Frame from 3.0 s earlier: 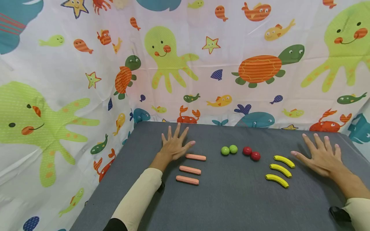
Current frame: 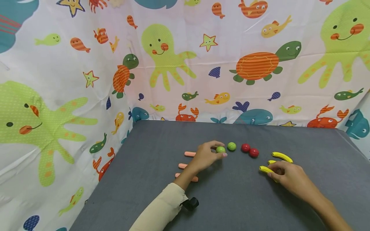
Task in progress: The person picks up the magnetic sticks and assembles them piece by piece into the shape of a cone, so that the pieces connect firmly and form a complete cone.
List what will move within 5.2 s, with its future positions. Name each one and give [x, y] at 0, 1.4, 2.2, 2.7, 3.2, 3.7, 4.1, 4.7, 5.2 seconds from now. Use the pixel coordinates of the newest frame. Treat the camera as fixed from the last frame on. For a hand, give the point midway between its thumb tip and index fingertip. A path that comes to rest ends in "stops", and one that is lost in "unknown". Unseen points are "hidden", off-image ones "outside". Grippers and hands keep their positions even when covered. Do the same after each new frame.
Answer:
yellow curved magnetic stick: [271, 172] [254, 176] [251, 181] [252, 182] [248, 189] [243, 187] [240, 185] [233, 182] [234, 182]
green magnetic ball: [220, 150] [232, 170] [236, 175] [237, 175] [241, 174] [245, 174] [246, 174] [243, 178] [243, 180]
left hand: [227, 149] [236, 168] [239, 173] [237, 173] [238, 173] [242, 189] [239, 186] [240, 175] [242, 179]
right hand: [267, 172] [251, 175] [249, 180] [246, 177] [241, 173] [245, 175] [244, 172] [243, 176] [257, 164]

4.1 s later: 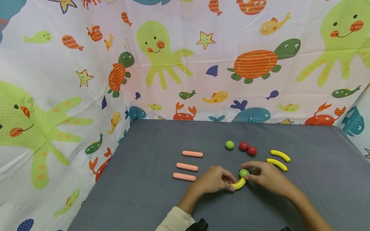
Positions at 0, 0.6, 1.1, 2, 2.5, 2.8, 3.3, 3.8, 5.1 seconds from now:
yellow curved magnetic stick: [238, 185] [231, 182] stops
yellow curved magnetic stick: [277, 164] [277, 164] [277, 164] [274, 164] [278, 169] [275, 167] [265, 170] [256, 172] [254, 173]
green magnetic ball: [244, 173] [241, 178] [241, 180] [242, 182] [242, 182] [242, 182] [242, 182] [243, 183] [245, 181]
left hand: [237, 186] [238, 174] [240, 179] [240, 181] [240, 181] [240, 181] [240, 181] [241, 181] [229, 178]
right hand: [242, 172] [241, 176] [256, 163] [272, 162] [274, 165] [271, 166] [263, 166] [255, 167] [252, 168]

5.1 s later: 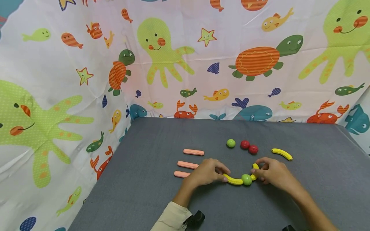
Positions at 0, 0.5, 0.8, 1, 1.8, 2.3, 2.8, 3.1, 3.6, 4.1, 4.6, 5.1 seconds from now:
yellow curved magnetic stick: [233, 181] [246, 192] [254, 197] [256, 198] [258, 199] stops
green magnetic ball: [246, 180] [254, 183] [258, 183] stops
green magnetic ball: [231, 143] [231, 143] [231, 143] [231, 143] [231, 143] [231, 143] [231, 143] [231, 143] [231, 143] [230, 144] [230, 145] [230, 152]
left hand: [230, 177] [241, 191] [248, 199] [251, 201] [254, 202] [244, 177] [230, 146] [230, 140] [235, 140] [234, 143] [235, 144] [235, 151]

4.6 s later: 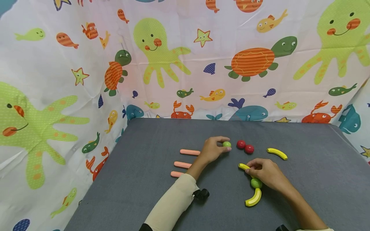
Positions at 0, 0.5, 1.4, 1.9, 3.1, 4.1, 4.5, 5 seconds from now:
yellow curved magnetic stick: [255, 200] [255, 200] [255, 200] [255, 200] [255, 200] [253, 201] [242, 202] [224, 185]
yellow curved magnetic stick: [247, 169] [247, 169] [248, 170] [247, 171] [246, 172] [247, 176] [249, 178] [250, 184]
green magnetic ball: [256, 183] [256, 183] [256, 183] [256, 183] [256, 183] [253, 186] [249, 191] [238, 189]
green magnetic ball: [227, 145] [226, 152] [229, 165] [231, 167] [232, 168] [231, 168] [237, 167] [248, 169]
left hand: [231, 143] [231, 151] [233, 163] [234, 166] [234, 165] [250, 203] [239, 201] [221, 178]
right hand: [246, 169] [246, 169] [246, 169] [244, 170] [243, 170] [232, 165] [236, 164] [246, 167]

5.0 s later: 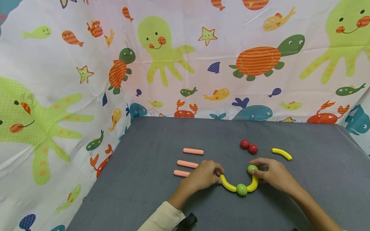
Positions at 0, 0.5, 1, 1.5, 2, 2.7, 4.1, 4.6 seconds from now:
yellow curved magnetic stick: [227, 185] [225, 177] [223, 165] [223, 159] stops
yellow curved magnetic stick: [254, 184] [251, 187] [242, 184] [237, 180] [237, 180] hidden hidden hidden
green magnetic ball: [242, 189] [236, 185] [228, 176] [225, 170] stops
green magnetic ball: [252, 169] [257, 174] [254, 177] [250, 177] [250, 177] [250, 177] [250, 181] [249, 181]
left hand: [225, 178] [226, 167] [227, 157] [228, 152] [238, 158] [250, 177] stops
right hand: [250, 167] [253, 171] [252, 176] [250, 177] [255, 164] [269, 146] [278, 154] [278, 157]

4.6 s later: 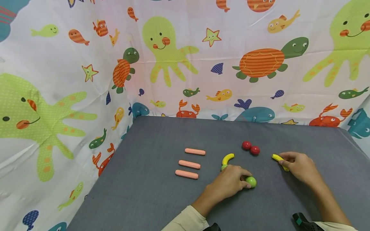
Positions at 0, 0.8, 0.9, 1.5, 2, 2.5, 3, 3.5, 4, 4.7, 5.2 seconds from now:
yellow curved magnetic stick: [227, 158] [224, 156] [223, 157] [223, 156] [223, 156] [228, 157] [228, 162] [232, 171] stops
yellow curved magnetic stick: hidden hidden hidden hidden hidden [238, 181] [242, 184] [252, 190] [250, 193] stops
yellow curved magnetic stick: [282, 161] [272, 162] [270, 163] [259, 168] [258, 169] [261, 170] [260, 169] [257, 168] [260, 172] stops
green magnetic ball: [224, 167] [222, 167] [221, 166] [221, 166] [221, 166] [226, 171] [230, 175] [237, 184] stops
green magnetic ball: [251, 182] [249, 178] [249, 177] [248, 178] [248, 179] [252, 179] [256, 181] [264, 181] [263, 187] stops
left hand: [252, 180] [250, 177] [250, 177] [250, 177] [250, 178] [238, 162] [233, 162] [235, 168] [236, 168] [238, 164] [241, 147]
right hand: [279, 158] [270, 158] [268, 159] [257, 163] [256, 164] [259, 165] [258, 165] [255, 166] [257, 170] stops

